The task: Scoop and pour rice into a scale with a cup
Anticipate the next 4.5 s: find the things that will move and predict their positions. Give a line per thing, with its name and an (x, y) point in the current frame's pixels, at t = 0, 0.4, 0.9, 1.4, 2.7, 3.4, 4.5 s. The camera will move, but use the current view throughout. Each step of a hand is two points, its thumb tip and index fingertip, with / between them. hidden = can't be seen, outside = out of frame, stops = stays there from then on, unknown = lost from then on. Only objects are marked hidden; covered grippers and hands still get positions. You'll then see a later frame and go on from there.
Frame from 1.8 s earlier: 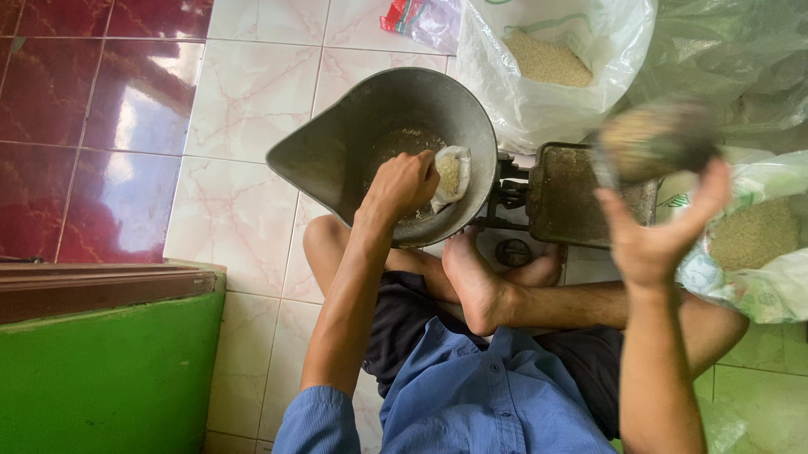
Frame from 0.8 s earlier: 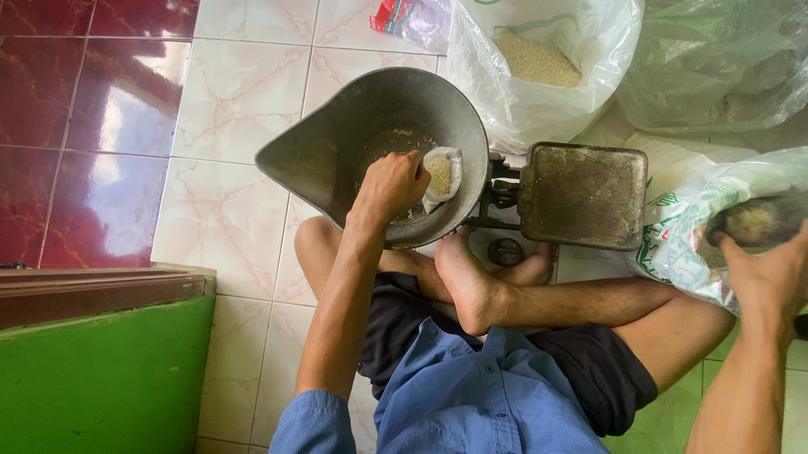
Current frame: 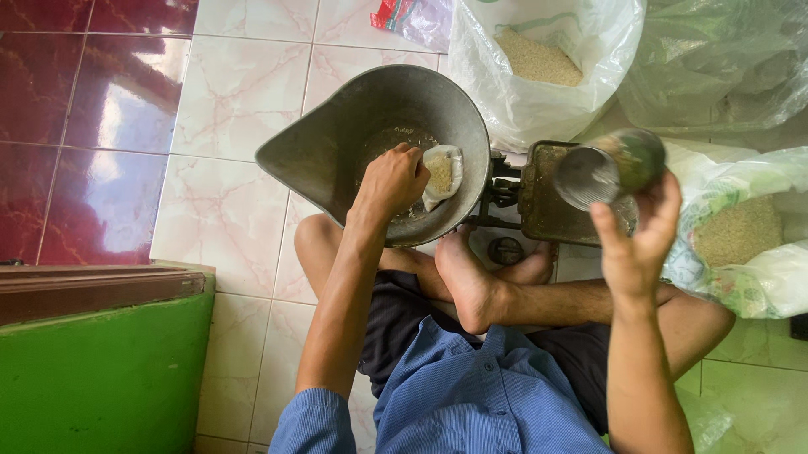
worn metal tin cup: (611, 168) (476, 136) (486, 139) (777, 227) (777, 193) (485, 125) (784, 223)
right hand: (596, 206)/(658, 162) (462, 185)/(522, 120) (474, 187)/(534, 120) (760, 233)/(787, 248) (796, 214)/outside (471, 178)/(534, 111) (764, 229)/(788, 249)

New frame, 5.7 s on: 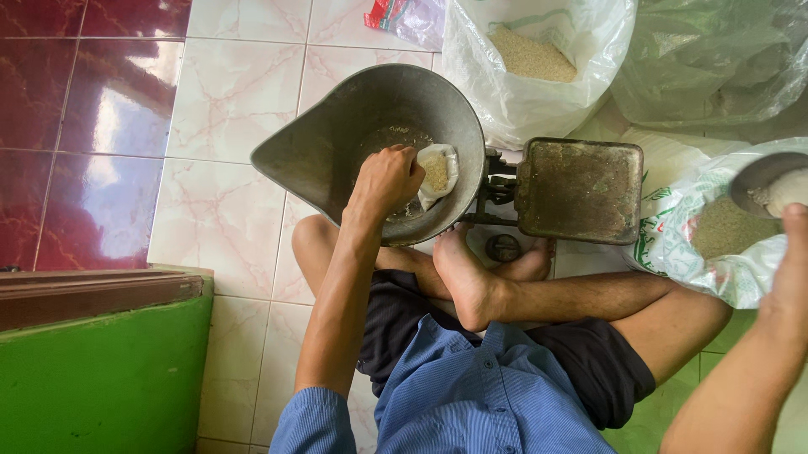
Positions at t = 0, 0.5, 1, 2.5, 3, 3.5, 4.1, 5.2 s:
worn metal tin cup: (774, 185) (506, 120) (442, 141) hidden (624, 148) (450, 138) (639, 149) (757, 220)
left hand: (414, 170)/(410, 174) (414, 165)/(410, 168) (389, 129)/(385, 142) (420, 163)/(408, 177) (421, 168)/(411, 175) (416, 166)/(406, 171) (421, 171)/(407, 185) (412, 167)/(404, 176)
right hand: (774, 189)/(785, 196) (490, 172)/(554, 104) (441, 187)/(463, 122) unknown

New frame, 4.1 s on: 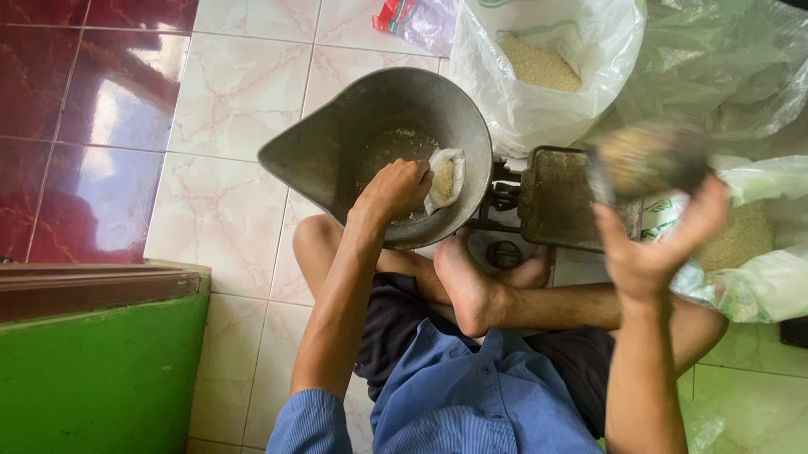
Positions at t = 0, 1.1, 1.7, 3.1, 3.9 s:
worn metal tin cup: (649, 160) (757, 234) (691, 188) (744, 205) (734, 239)
left hand: (428, 174)/(413, 189) (418, 170)/(409, 179) (421, 166)/(410, 176) (417, 170)/(410, 174) (413, 164)/(404, 171)
right hand: (601, 208)/(713, 181) (726, 244)/(769, 241) (697, 217)/(741, 192) (713, 237)/(783, 244) (732, 260)/(779, 259)

